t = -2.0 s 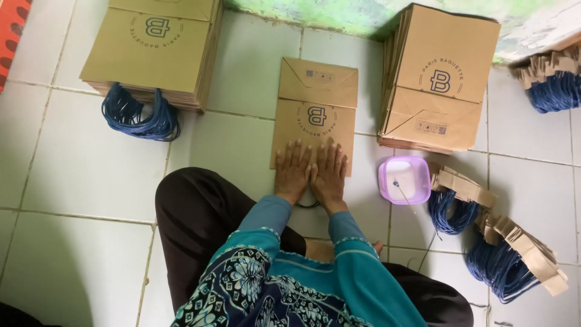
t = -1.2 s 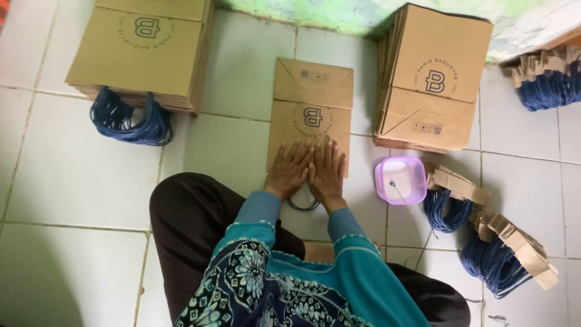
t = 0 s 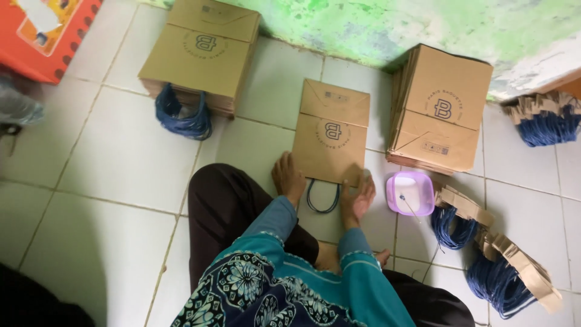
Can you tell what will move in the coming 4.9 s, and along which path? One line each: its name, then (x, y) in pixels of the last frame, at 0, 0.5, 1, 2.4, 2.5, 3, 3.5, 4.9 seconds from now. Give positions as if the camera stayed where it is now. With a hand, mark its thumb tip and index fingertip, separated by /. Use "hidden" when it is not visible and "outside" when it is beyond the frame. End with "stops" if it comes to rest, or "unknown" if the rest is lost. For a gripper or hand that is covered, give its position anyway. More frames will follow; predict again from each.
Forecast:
brown paper bag with blue handles: (331, 133) (334, 139) (251, 44) (198, 48) stops
brown paper bag with logo: (443, 109) (443, 109) (443, 109) (443, 109) (443, 109) (434, 108) (449, 106) (331, 160)
left hand: (299, 172)/(293, 154) (296, 175)/(297, 153) (188, 81)/(180, 62) (167, 20)/(145, 9) (221, 24)/(207, 14) (390, 128)/(378, 117) (405, 132)/(389, 122) (306, 178)/(300, 161)
right hand: (344, 181)/(362, 173) (354, 188)/(362, 176) (275, 106)/(287, 94) (263, 95)/(277, 98) (303, 100)/(312, 102) (448, 168)/(464, 166) (470, 162)/(496, 160) (329, 199)/(347, 184)

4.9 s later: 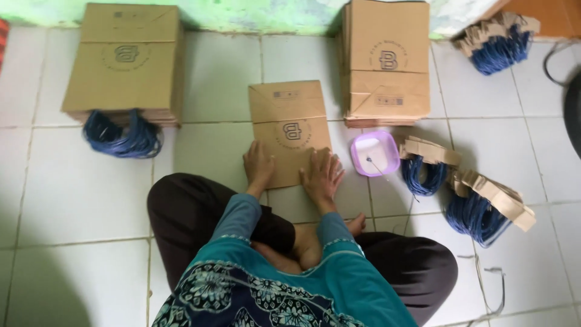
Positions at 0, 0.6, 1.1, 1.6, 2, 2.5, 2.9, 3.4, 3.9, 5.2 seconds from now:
blue cord handle with paper strip: hidden hidden hidden (452, 137) (338, 182) (316, 171) (285, 170) (290, 169) (292, 169) (298, 171)
blue cord handle with paper strip: hidden hidden hidden (444, 143) (339, 185) stops
thin glue stick with blue tip: (372, 162) (372, 162) (372, 162) (372, 162) (372, 162) (372, 162) (372, 162) (374, 168) (373, 165) (300, 186)
left hand: (271, 157)/(261, 141) (403, 152)/(416, 137) (403, 154)/(410, 140) (412, 141)/(425, 125) (319, 202)/(318, 183) (296, 200)/(300, 174) (280, 167)/(309, 173) (301, 182)/(311, 172) (304, 184)/(311, 170) (306, 188)/(316, 168)
right hand: (298, 170)/(312, 152) (440, 192)/(444, 190) (432, 187)/(434, 187) (452, 177)/(456, 177) (364, 208)/(367, 208) (309, 208)/(312, 200) (283, 217)/(281, 207) (377, 175)/(381, 172) (383, 175)/(384, 175) (308, 195)/(311, 194)

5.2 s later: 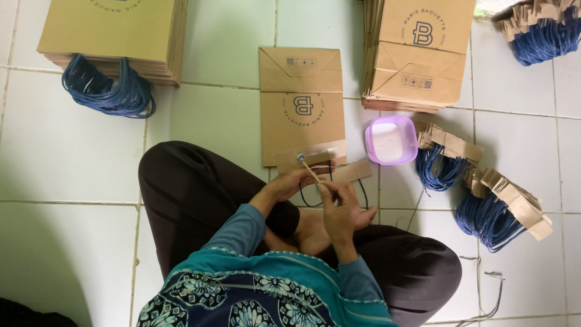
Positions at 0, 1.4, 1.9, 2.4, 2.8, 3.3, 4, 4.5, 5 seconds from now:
thin glue stick with blue tip: (310, 172) (313, 166) (326, 167) (372, 160) (342, 163) (315, 173) (322, 168) (322, 167) (348, 165)
right hand: (318, 182)/(322, 181) (326, 178)/(329, 179) (337, 186)/(338, 184) (377, 181)/(378, 177) (350, 180)/(352, 179) (322, 186)/(325, 186) (339, 185)/(340, 182) (334, 185)/(337, 185) (351, 185)/(352, 181)

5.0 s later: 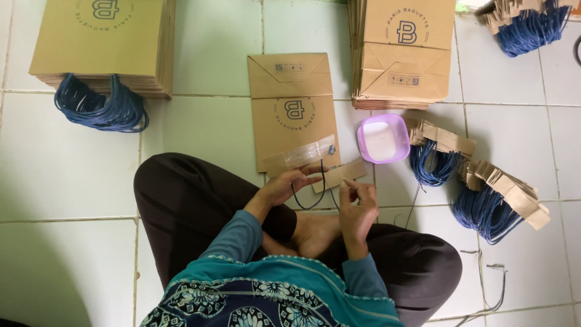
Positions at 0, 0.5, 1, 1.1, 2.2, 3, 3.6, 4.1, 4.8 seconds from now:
thin glue stick with blue tip: (340, 165) (343, 165) (321, 171) (337, 166) (304, 175) (323, 169) (381, 154) (384, 152) (347, 161)
right hand: (345, 184)/(346, 181) (352, 182)/(352, 179) (335, 187)/(334, 184) (348, 184)/(347, 179) (318, 185)/(317, 185) (339, 184)/(340, 181) (387, 161)/(387, 160) (393, 162)/(393, 162) (358, 177)/(357, 180)

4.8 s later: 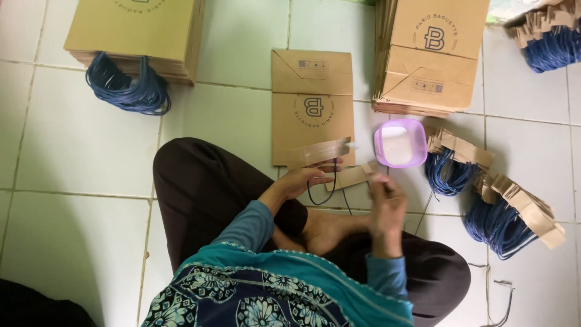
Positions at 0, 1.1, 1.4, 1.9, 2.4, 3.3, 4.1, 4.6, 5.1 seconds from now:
thin glue stick with blue tip: (364, 162) (318, 167) (306, 168) (309, 168) (324, 170) (309, 172) (326, 172) (328, 171) (336, 170)
left hand: (327, 175)/(336, 155) (328, 179)/(334, 168) (327, 185)/(335, 183) (329, 178)/(341, 173) (331, 180)/(337, 167) (334, 185)/(340, 175) (330, 183)/(341, 165) (325, 184)/(338, 163) (324, 182)/(338, 156)
right hand: (374, 178)/(372, 182) (329, 177)/(331, 177) (317, 182)/(318, 177) (320, 180)/(320, 175) (339, 182)/(340, 179) (324, 181)/(322, 177) (343, 183)/(343, 179) (345, 182)/(344, 180) (352, 181)/(351, 177)

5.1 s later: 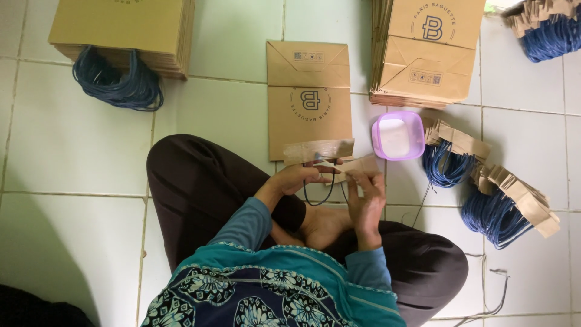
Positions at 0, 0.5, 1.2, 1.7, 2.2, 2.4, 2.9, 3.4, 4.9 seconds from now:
blue cord handle with paper strip: (318, 151) (319, 151) (318, 153) (310, 145) (366, 139) (404, 141) (340, 155) (311, 161) (316, 154)
thin glue stick with blue tip: (332, 165) (346, 160) (391, 153) (394, 149) stops
left hand: (321, 178)/(334, 151) (320, 180)/(337, 155) (320, 180)/(336, 155) (324, 165)/(332, 147) (335, 192)/(342, 175) (305, 164)/(304, 145) (302, 145)/(303, 144) (305, 137)/(304, 137) (306, 150)/(305, 148)
right hand: (349, 176)/(348, 173) (361, 175)/(359, 173) (393, 175)/(396, 169) (326, 175)/(328, 170) (387, 168)/(387, 168) (413, 175)/(411, 175) (362, 179)/(364, 176) (337, 179)/(337, 176) (332, 167)/(334, 163)

